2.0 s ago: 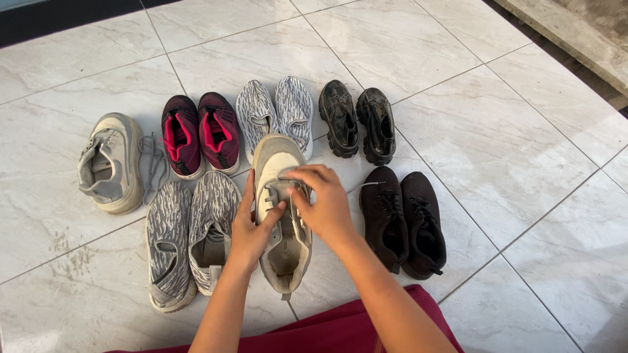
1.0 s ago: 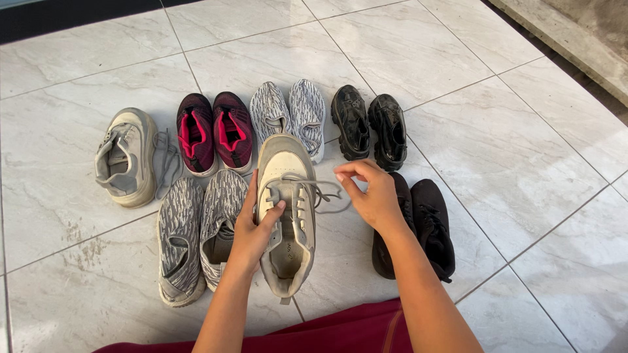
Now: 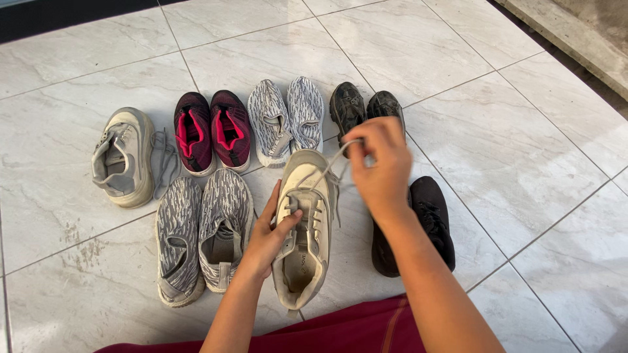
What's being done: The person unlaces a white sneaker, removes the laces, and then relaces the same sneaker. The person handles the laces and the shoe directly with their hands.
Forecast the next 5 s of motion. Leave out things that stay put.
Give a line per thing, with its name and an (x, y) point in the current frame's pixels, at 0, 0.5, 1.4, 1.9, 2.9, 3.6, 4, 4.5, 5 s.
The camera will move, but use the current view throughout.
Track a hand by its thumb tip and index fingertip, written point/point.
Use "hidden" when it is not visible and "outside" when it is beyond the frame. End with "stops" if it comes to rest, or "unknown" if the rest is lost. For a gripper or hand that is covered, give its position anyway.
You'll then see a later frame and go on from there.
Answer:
white and gray sneaker: (301, 229) (305, 205) (324, 201) (340, 196) (340, 194) (327, 203) (335, 199) (329, 203) (324, 205)
gray shoelace: (332, 168) (320, 170) (320, 162) (267, 167) (297, 170) (324, 168) (307, 168) (322, 168) (303, 169)
left hand: (299, 214)/(280, 182) (296, 198)/(270, 168) (300, 127)/(296, 126) (196, 120)/(183, 109) (246, 136)/(234, 121) (312, 170)/(309, 166) (268, 158)/(257, 140) (308, 168)/(308, 163) (305, 180)/(302, 161)
right hand: (350, 141)/(350, 140) (307, 205)/(331, 178) (329, 197)/(360, 154) (348, 191)/(388, 162) (346, 190)/(389, 157) (331, 197)/(376, 155) (340, 194)/(367, 155) (333, 198)/(363, 158) (330, 200)/(360, 163)

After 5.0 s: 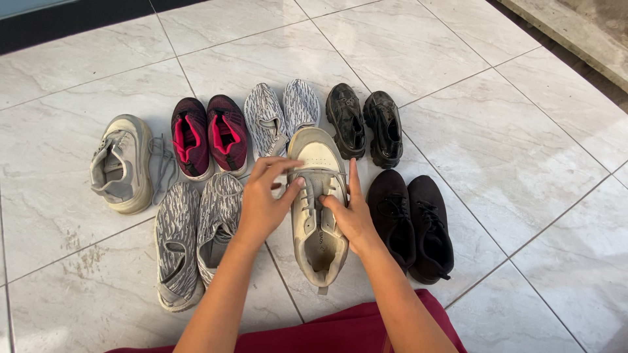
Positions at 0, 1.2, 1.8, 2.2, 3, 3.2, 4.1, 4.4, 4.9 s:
white and gray sneaker: (318, 206) (336, 206) (334, 219) stops
gray shoelace: (297, 171) (254, 195) (291, 142) (278, 178) (335, 159) (334, 151) (279, 172) (272, 170) (280, 172)
left hand: (299, 181)/(295, 162) (202, 121)/(198, 121) (244, 83)/(249, 83) (237, 153)/(215, 135) (281, 187)/(295, 191) (263, 167)/(278, 175) (230, 132)/(245, 120) (202, 130)/(214, 116) (186, 142)/(199, 126)
right hand: (326, 200)/(355, 163) (343, 200)/(368, 179) (288, 198)/(287, 182) (317, 176)/(311, 170) (408, 105)/(406, 103) (409, 113)/(413, 103) (309, 204)/(304, 193) (331, 194)/(325, 187) (367, 182)/(361, 177)

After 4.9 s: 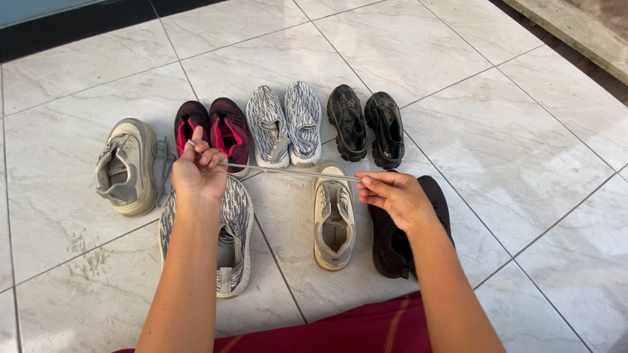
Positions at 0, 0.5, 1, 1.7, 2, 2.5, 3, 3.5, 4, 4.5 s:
white and gray sneaker: (334, 217) (334, 217) (334, 217) (334, 217) (334, 217) (334, 217) (334, 217) (334, 217) (334, 218) (290, 187)
gray shoelace: (280, 172) (289, 177) (316, 184) (318, 183) (328, 159) (305, 174) (339, 188) (356, 177) (407, 210) (342, 204)
black lace-up sneaker: (391, 227) (391, 227) (391, 227) (391, 227) (391, 227) (391, 227) (391, 227) (391, 227) (393, 225) (331, 223)
left hand: (186, 143)/(199, 127) (166, 139)/(183, 127) (309, 174)/(317, 170) (333, 181)/(332, 162) (294, 178)/(303, 196) (284, 141)/(297, 158) (339, 169)/(348, 178) (333, 171)/(335, 176) (324, 232)/(315, 228) (267, 207)/(266, 202)
right hand: (366, 181)/(360, 176) (397, 175)/(392, 169) (338, 160)/(337, 157) (326, 162)/(325, 159) (371, 136)/(370, 131) (334, 179)/(331, 169) (333, 187)/(342, 157) (348, 180)/(340, 186) (402, 237)/(416, 226) (342, 220)/(348, 216)

